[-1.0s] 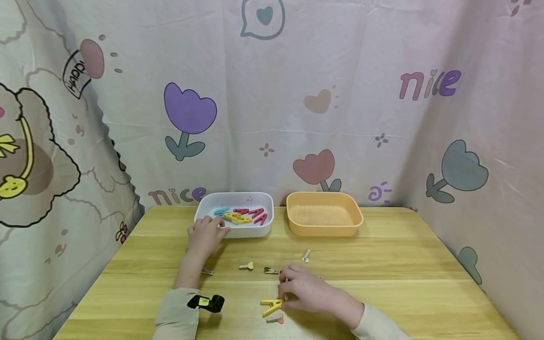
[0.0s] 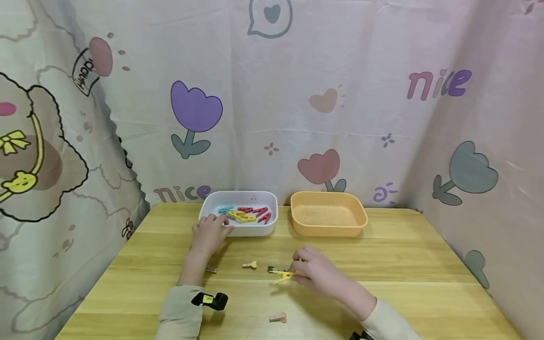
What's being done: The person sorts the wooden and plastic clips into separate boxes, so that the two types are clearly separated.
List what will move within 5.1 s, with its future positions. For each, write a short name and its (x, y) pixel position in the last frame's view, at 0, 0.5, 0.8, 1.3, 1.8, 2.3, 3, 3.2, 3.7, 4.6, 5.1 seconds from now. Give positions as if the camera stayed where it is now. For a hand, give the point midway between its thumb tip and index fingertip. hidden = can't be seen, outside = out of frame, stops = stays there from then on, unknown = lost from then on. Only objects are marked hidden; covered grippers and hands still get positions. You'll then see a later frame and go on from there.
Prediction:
yellow plastic clothespin: (283, 276) (284, 253) (279, 238) (266, 218) (259, 202) (242, 201) (228, 205) (227, 206) (228, 220) stops
right hand: (286, 279) (286, 258) (281, 242) (268, 221) (259, 206) (241, 204) (228, 209) (226, 209) (224, 208) (245, 205) (262, 212)

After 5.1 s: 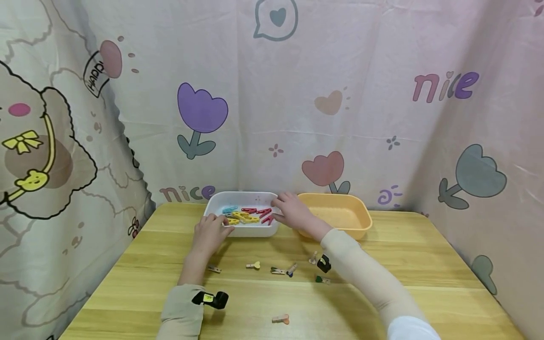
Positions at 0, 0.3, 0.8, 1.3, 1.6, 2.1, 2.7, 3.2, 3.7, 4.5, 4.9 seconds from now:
left hand: (224, 229) (224, 229) (224, 229) (225, 229) (224, 229) (225, 229) (225, 229) (222, 223) (218, 230) (208, 261) (204, 268)
right hand: (266, 212) (278, 212) (304, 214) (322, 215) (336, 220) (341, 226) (340, 231) stops

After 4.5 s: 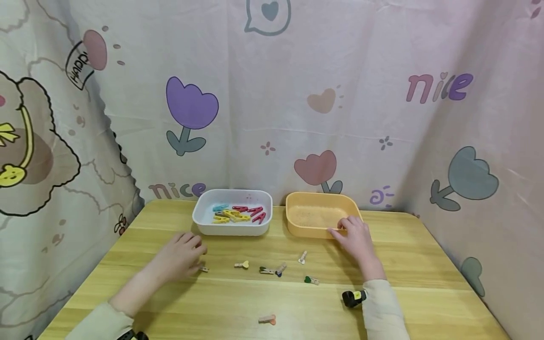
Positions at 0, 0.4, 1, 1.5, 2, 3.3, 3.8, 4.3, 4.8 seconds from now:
small wooden clip with grey decoration: (203, 268) (203, 268) (204, 268) (206, 264) (214, 253) (249, 226) (258, 216) (272, 208) (277, 203)
left hand: (195, 260) (191, 268) (194, 268) (194, 266) (201, 256) (241, 227) (250, 217) (260, 211) (266, 206)

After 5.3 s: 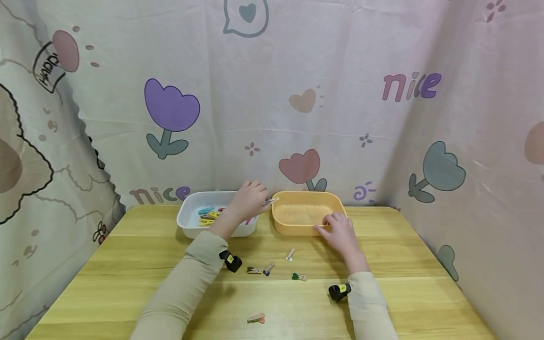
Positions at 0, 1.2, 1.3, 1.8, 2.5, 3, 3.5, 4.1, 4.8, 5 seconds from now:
small wooden clip with grey decoration: (272, 200) (288, 198) (288, 197) (281, 210) stops
left hand: (262, 203) (278, 198) (278, 198) (276, 197) (276, 198) (267, 203) (251, 207) (232, 225) (217, 255) (216, 259)

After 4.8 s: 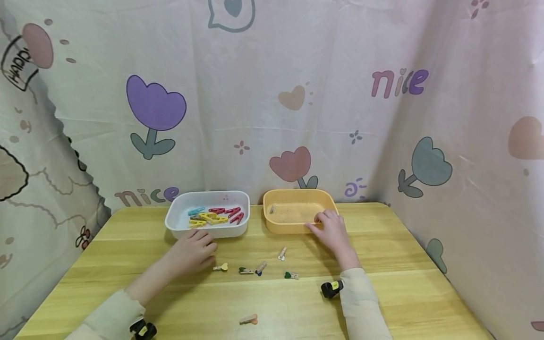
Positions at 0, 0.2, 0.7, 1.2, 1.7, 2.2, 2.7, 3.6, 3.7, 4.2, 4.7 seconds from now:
wooden clip with yellow heart: (221, 267) (221, 267) (221, 267) (222, 267) (227, 258) (234, 246) (240, 234) (254, 216) (255, 215) (265, 207) (271, 200)
left hand: (207, 257) (206, 262) (208, 271) (209, 270) (213, 261) (221, 248) (228, 238) (241, 218) (241, 217) (250, 210) (259, 204)

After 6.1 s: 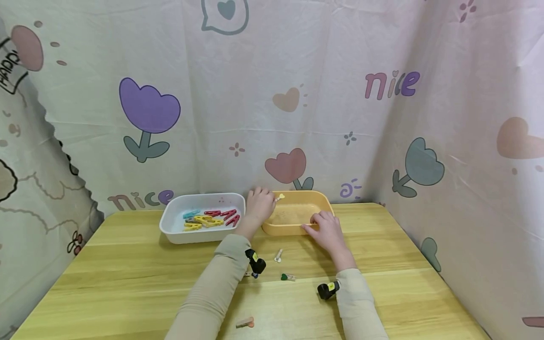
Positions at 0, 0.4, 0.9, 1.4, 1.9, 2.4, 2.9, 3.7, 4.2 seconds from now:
wooden clip with yellow heart: (279, 197) (278, 215) stops
left hand: (269, 202) (269, 201) (267, 201) (261, 204) (252, 210) (245, 227) (234, 250) (232, 275) (234, 275)

